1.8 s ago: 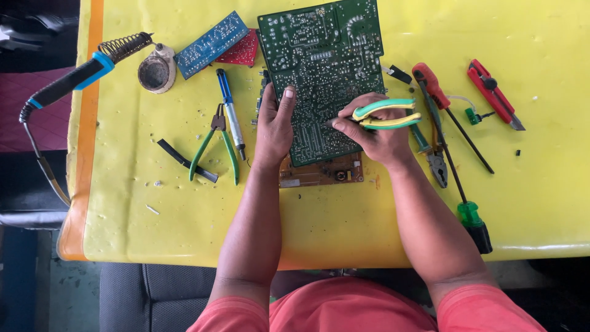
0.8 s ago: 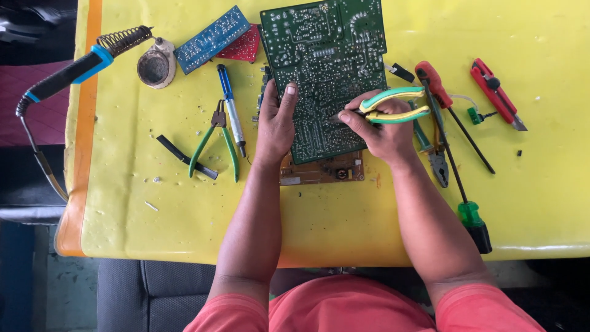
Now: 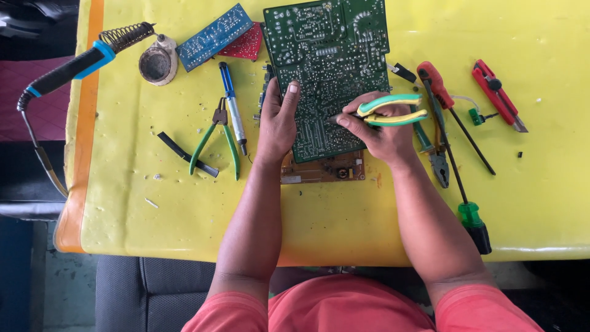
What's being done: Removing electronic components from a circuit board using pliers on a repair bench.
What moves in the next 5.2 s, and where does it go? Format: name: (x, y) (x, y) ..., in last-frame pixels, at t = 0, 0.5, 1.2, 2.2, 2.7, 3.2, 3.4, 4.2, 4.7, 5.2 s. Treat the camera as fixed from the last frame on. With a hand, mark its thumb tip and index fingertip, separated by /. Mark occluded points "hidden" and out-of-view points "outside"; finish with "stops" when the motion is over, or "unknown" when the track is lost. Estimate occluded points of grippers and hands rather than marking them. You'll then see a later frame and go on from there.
green and yellow needle-nose pliers: (382, 112) (386, 109) (394, 104) (394, 105) (410, 99) (398, 105) (404, 101) (413, 102) (403, 105) (401, 108)
right hand: (340, 117)/(347, 112) (344, 116)/(351, 111) (353, 101)/(358, 100) (351, 99)/(360, 96) (374, 88)/(378, 91) (359, 93)/(368, 92) (364, 90)/(373, 87) (374, 88)/(380, 87) (367, 92)/(375, 90) (368, 93)/(372, 90)

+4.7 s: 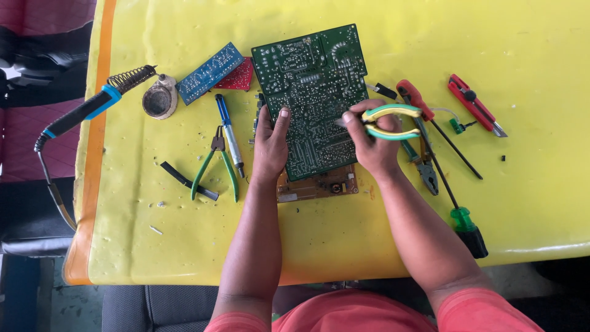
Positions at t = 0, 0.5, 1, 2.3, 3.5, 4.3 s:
right hand: (348, 112)/(354, 111) (348, 114)/(352, 111) (358, 108)/(360, 105) (355, 112)/(357, 106) (337, 124)/(344, 118) (334, 125)/(343, 124)

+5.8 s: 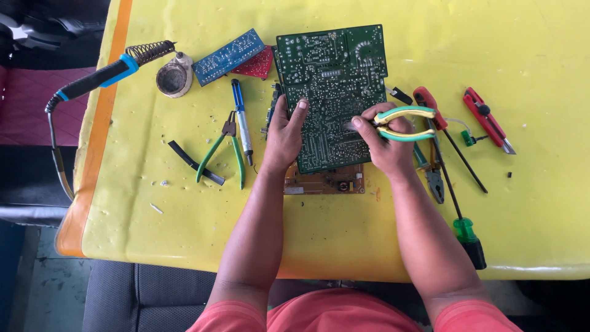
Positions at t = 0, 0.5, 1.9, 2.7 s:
green and yellow needle-nose pliers: (395, 124) (393, 125) (403, 125) (416, 124)
right hand: (357, 116)/(367, 117) (355, 119)/(366, 120) (371, 116)/(374, 113) (383, 113)/(385, 107)

